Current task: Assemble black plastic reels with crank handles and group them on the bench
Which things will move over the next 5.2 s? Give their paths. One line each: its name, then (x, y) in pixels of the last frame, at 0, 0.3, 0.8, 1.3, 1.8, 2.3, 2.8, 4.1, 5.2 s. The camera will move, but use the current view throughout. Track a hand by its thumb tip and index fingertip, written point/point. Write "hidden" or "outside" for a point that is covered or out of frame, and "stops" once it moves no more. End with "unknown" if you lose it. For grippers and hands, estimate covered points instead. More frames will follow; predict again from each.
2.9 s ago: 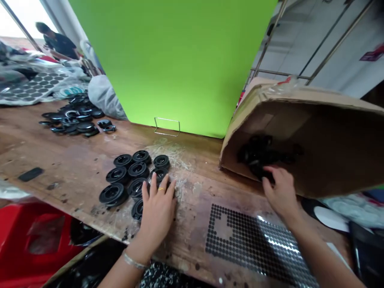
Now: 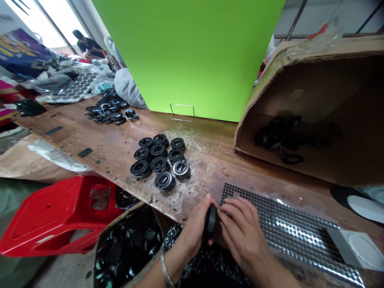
black plastic reel with crank handle: (211, 222) (209, 222) (200, 210) (206, 214) (214, 218) (209, 217) (201, 206) (202, 213) (205, 213)
left hand: (211, 196)/(218, 209) (211, 196)/(220, 211) (196, 187)/(207, 199) unknown
right hand: (227, 223)/(216, 214) (241, 209)/(233, 206) (233, 194)/(232, 197) (233, 195)/(233, 198) (230, 206)/(228, 210) (230, 218)/(222, 207) (232, 191)/(229, 192) (217, 223)/(208, 222) (218, 224)/(210, 224)

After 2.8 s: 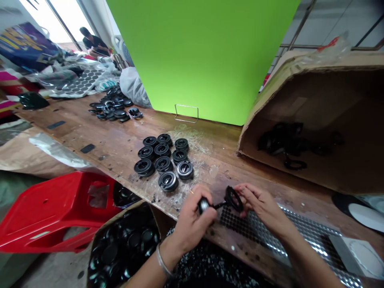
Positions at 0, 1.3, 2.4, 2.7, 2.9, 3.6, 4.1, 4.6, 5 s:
black plastic reel with crank handle: (206, 207) (207, 214) (210, 214) (207, 211) (205, 211) (199, 208) (205, 211) (207, 212) (200, 212)
left hand: (212, 208)/(213, 207) (203, 188)/(208, 204) (205, 190)/(209, 205) (203, 189)/(206, 202) (202, 188)/(208, 202) (194, 186)/(200, 199) (200, 186)/(205, 202) (203, 188)/(207, 203) (197, 189)/(203, 204)
right hand: (236, 193)/(233, 194) (222, 225)/(214, 223) (224, 226)/(216, 226) (223, 241)/(213, 223) (237, 207)/(234, 203) (238, 195)/(236, 199) (228, 207)/(224, 210) (231, 220)/(224, 211) (229, 217)/(221, 205)

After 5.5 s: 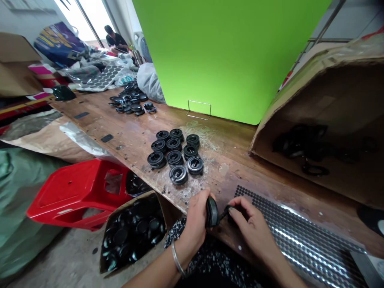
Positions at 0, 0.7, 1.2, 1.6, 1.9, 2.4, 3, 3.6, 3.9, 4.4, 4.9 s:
black plastic reel with crank handle: (212, 212) (199, 205) (201, 205) (199, 209) (200, 205) (202, 197) (207, 150) stops
black plastic reel with crank handle: hidden hidden hidden hidden hidden hidden hidden (278, 163) (223, 198) (216, 204) (215, 214)
left hand: (209, 187)/(214, 203) (198, 216)/(202, 193) (205, 217)/(202, 191) (204, 217)/(203, 191) (205, 213)/(203, 192) (207, 209)/(198, 185) (211, 157)/(209, 140) (224, 207)/(225, 198) (232, 200)/(226, 191) (214, 188)/(223, 194) (219, 191)/(225, 204)
right hand: (229, 208)/(226, 208) (194, 203)/(202, 204) (193, 206)/(194, 189) (195, 183)/(193, 178) (190, 180)/(191, 177) (219, 184)/(219, 178) (282, 180)/(278, 177) (284, 172)/(283, 177) (252, 192)/(249, 201) (256, 202)/(251, 205) (253, 203)/(254, 208)

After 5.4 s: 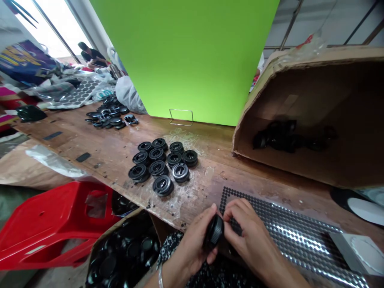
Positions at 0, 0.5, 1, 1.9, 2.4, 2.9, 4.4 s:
black plastic reel with crank handle: (214, 232) (209, 228) (200, 224) (203, 223) (198, 223) (203, 249) (197, 224)
left hand: (215, 204)/(221, 221) (209, 204)/(216, 217) (198, 193)/(205, 208) (195, 192)/(200, 208) (197, 193)/(203, 206) (211, 262)/(213, 260) (187, 193)/(199, 212)
right hand: (227, 218)/(228, 225) (227, 237)/(217, 223) (242, 198)/(241, 201) (224, 219)/(221, 219) (228, 233)/(222, 214) (219, 212)/(216, 224) (216, 227)/(209, 231)

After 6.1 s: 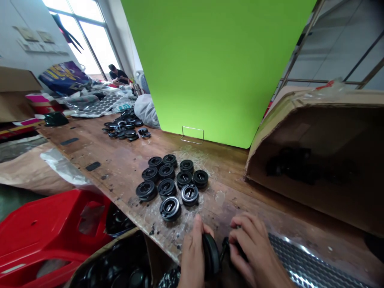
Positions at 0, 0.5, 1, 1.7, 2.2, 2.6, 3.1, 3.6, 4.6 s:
black plastic reel with crank handle: (210, 254) (212, 260) (208, 257) (210, 259) (210, 260) (207, 254) (201, 255) (189, 265) hidden
right hand: (238, 243)/(231, 246) (242, 248)/(239, 255) (245, 260)/(229, 249) (229, 269)/(223, 273) (235, 281)/(221, 280) (246, 285)/(225, 260) (242, 252)/(232, 232) (209, 245)/(203, 247) (181, 245)/(183, 219)

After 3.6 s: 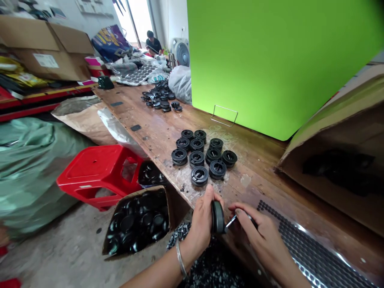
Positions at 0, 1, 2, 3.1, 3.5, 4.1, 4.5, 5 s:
black plastic reel with crank handle: (218, 218) hidden (184, 165) stops
black plastic reel with crank handle: hidden hidden (326, 177) (241, 216) (227, 210) (228, 215) (237, 224) (228, 214)
left hand: (213, 185)/(225, 208) (214, 213)/(219, 189) (188, 173)/(176, 161) (241, 193)/(238, 207) (223, 181)/(227, 204) (226, 185)/(232, 210) (235, 192)/(240, 219) (226, 186)/(230, 210)
right hand: (237, 209)/(228, 210) (205, 204)/(208, 185) (315, 176)/(324, 172) (284, 235)/(280, 228) (268, 231)/(264, 233) (264, 235)/(261, 236) (253, 241)/(245, 237) (275, 229)/(270, 228)

